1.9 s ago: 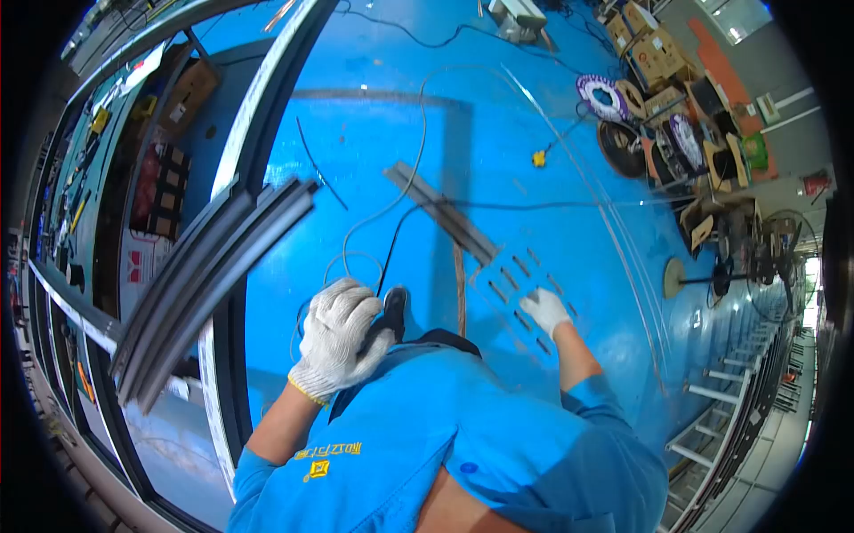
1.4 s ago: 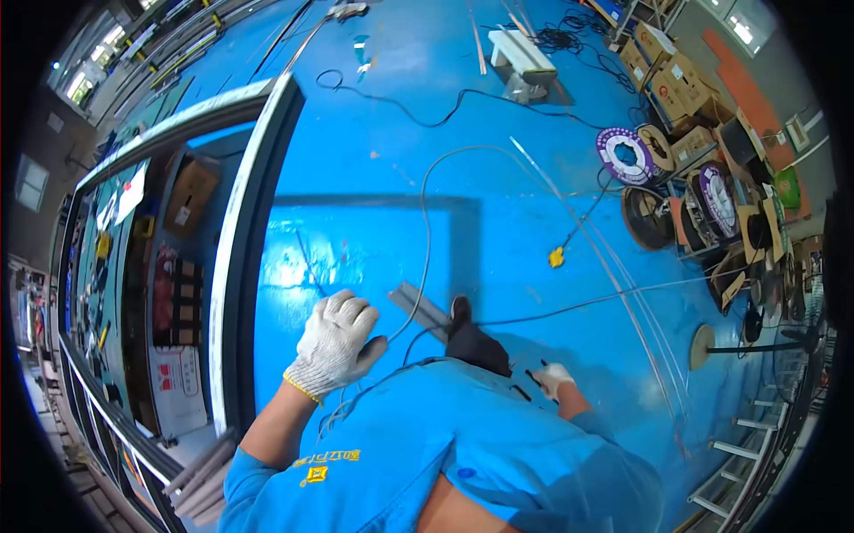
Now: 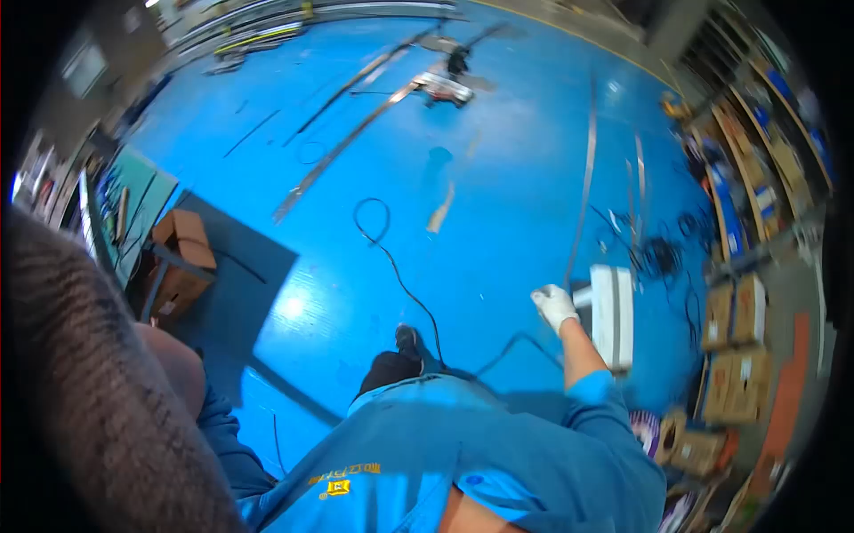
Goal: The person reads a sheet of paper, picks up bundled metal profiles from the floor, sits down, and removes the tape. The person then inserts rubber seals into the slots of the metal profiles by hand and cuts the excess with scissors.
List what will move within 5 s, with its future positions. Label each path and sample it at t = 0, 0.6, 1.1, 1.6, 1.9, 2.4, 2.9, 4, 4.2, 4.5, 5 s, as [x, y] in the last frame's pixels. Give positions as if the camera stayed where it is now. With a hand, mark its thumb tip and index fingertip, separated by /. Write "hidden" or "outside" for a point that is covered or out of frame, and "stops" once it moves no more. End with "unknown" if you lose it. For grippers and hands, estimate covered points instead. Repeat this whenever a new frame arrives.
clipped stack of printed paper sheets: [102, 326] [102, 326] [102, 326] [102, 326] [102, 326] [102, 326] [102, 326] [104, 331] [101, 329] [92, 338] [73, 293]
right hand: [534, 295]/[542, 293] [481, 208]/[489, 211] [316, 88]/[321, 90] [285, 102]/[295, 104] [270, 99]/[278, 97] [182, 112]/[183, 114] [158, 178]/[160, 177] [142, 220]/[146, 203] [142, 226]/[145, 207] [143, 225]/[146, 207] [86, 247]/[87, 249]

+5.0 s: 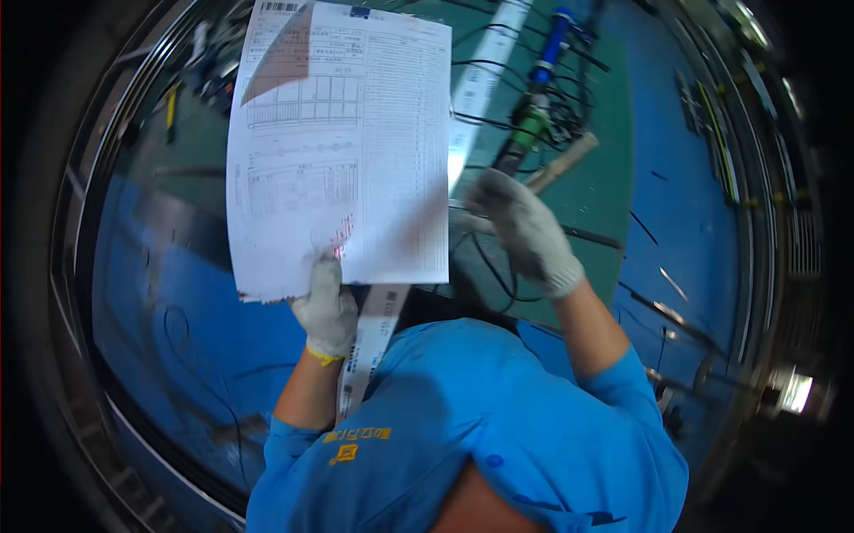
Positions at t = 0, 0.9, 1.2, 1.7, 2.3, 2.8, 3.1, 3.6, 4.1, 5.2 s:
clipped stack of printed paper sheets: [340, 149] [493, 235] [494, 214] [496, 212] [495, 202] stops
left hand: [331, 266]/[313, 241] [428, 237]/[432, 232] [437, 243]/[439, 236] [433, 219]/[426, 197] [393, 231]/[380, 205] [389, 231]/[387, 209] [399, 222]/[394, 200] [388, 218]/[376, 194] [374, 215]/[368, 193] [389, 211]/[374, 187]
right hand: [496, 209]/[489, 187] [528, 232]/[515, 227] [527, 236]/[526, 218] [546, 224]/[543, 201] [554, 239]/[564, 211] [551, 244]/[556, 210] [552, 239]/[561, 210] [554, 234]/[564, 207] [565, 232]/[571, 201] [559, 237]/[570, 205]

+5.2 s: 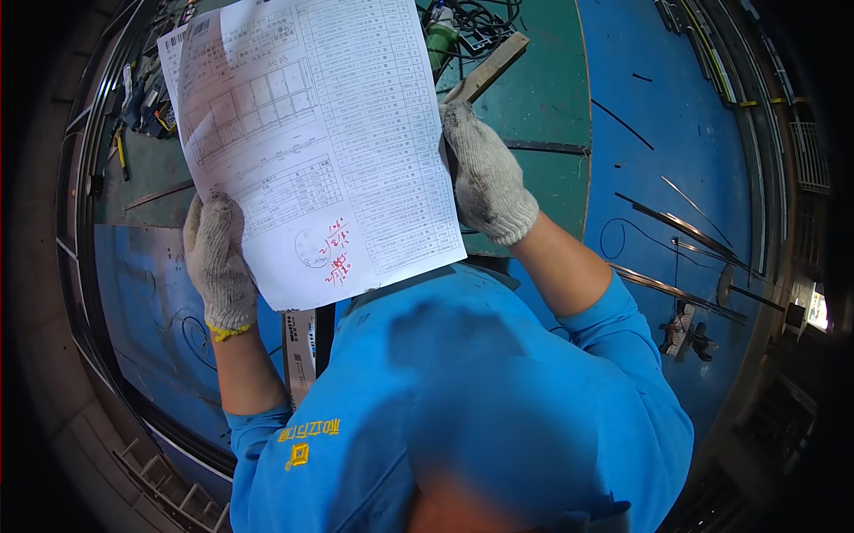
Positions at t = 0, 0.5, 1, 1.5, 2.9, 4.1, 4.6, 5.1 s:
clipped stack of printed paper sheets: [318, 144] [320, 143] [322, 146] [324, 147] [332, 131] [332, 129] [330, 130] [338, 130]
right hand: [431, 158]/[429, 115] [436, 156]/[431, 115] [441, 158]/[434, 114] [444, 159]/[434, 117] [452, 149]/[441, 109] [450, 161]/[438, 123] [430, 168]/[423, 142] [434, 167]/[427, 140]

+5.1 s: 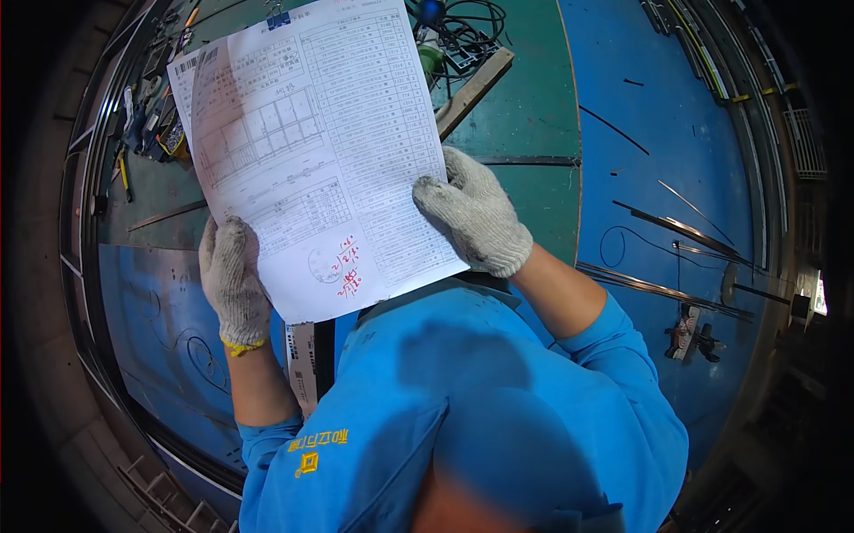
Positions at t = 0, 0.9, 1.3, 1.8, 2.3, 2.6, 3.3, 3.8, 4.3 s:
clipped stack of printed paper sheets: [320, 160] [326, 153] [333, 151] [360, 147] [357, 149] [356, 151] [234, 209] stops
left hand: [229, 225]/[223, 202] [234, 218]/[222, 203] [242, 215]/[233, 194] [272, 203]/[268, 179] [265, 213]/[270, 190] [270, 207]/[273, 188] [213, 241]/[210, 249] [532, 203]/[534, 178] [705, 191]/[716, 187]
right hand: [413, 190]/[409, 163] [424, 182]/[416, 161] [433, 179]/[422, 156] [470, 173]/[452, 153] [469, 171]/[451, 154] [472, 172]/[461, 154] [570, 291]/[576, 288] [614, 344]/[614, 343] [678, 301]/[679, 298]

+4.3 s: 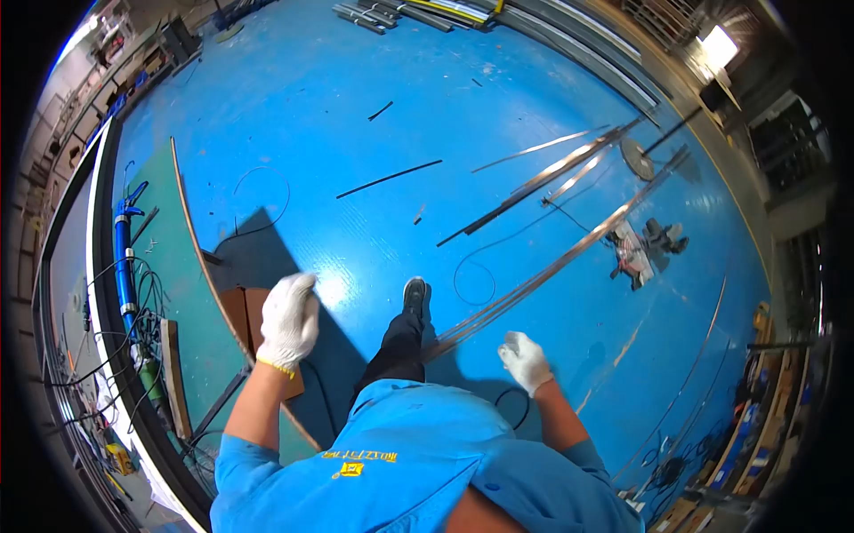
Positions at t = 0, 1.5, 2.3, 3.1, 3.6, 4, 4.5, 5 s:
left hand: [309, 300]/[313, 280] [347, 59]/[338, 64] [337, 23]/[339, 27] outside outside outside outside outside
right hand: [504, 349]/[510, 337] outside outside outside outside outside outside outside

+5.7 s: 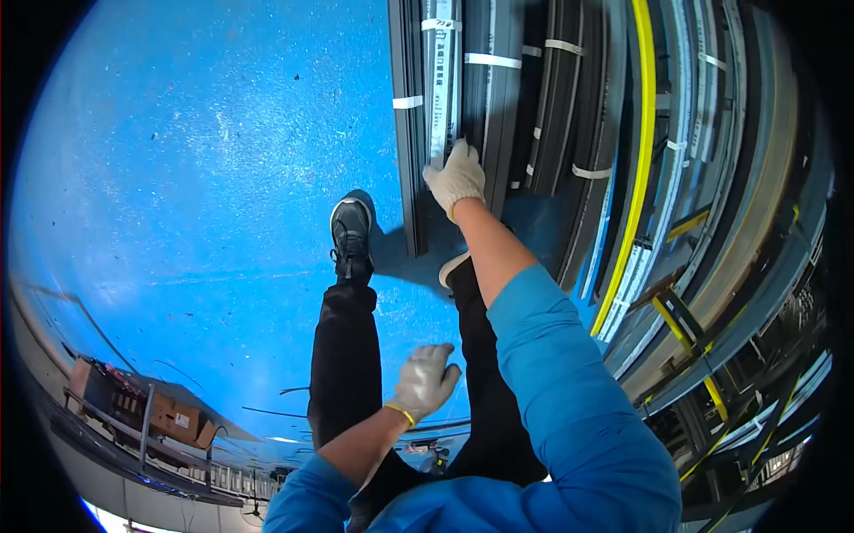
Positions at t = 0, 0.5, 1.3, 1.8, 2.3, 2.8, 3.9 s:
narrow taped bundle of dark metal profiles: [408, 113] [408, 113] [390, 131] [392, 118] [383, 103] stops
wide taped bundle of gray profiles with white film: [491, 83] [491, 83] [491, 83] [491, 83] [491, 83] [491, 83] [579, 374]
taped bundle of black grooved metal profiles: [560, 73] [560, 73] [560, 73] [560, 73] [560, 73] [556, 92] outside
left hand: [458, 364]/[453, 342] [478, 351]/[477, 331] [490, 355]/[482, 345] [493, 356]/[487, 346] [501, 349]/[500, 334] [507, 341]/[503, 328] unknown
right hand: [431, 169]/[462, 146] [407, 177]/[434, 151] [395, 216]/[391, 191] [398, 207]/[404, 187] [438, 140]/[460, 124] [536, 165]/[566, 159] outside

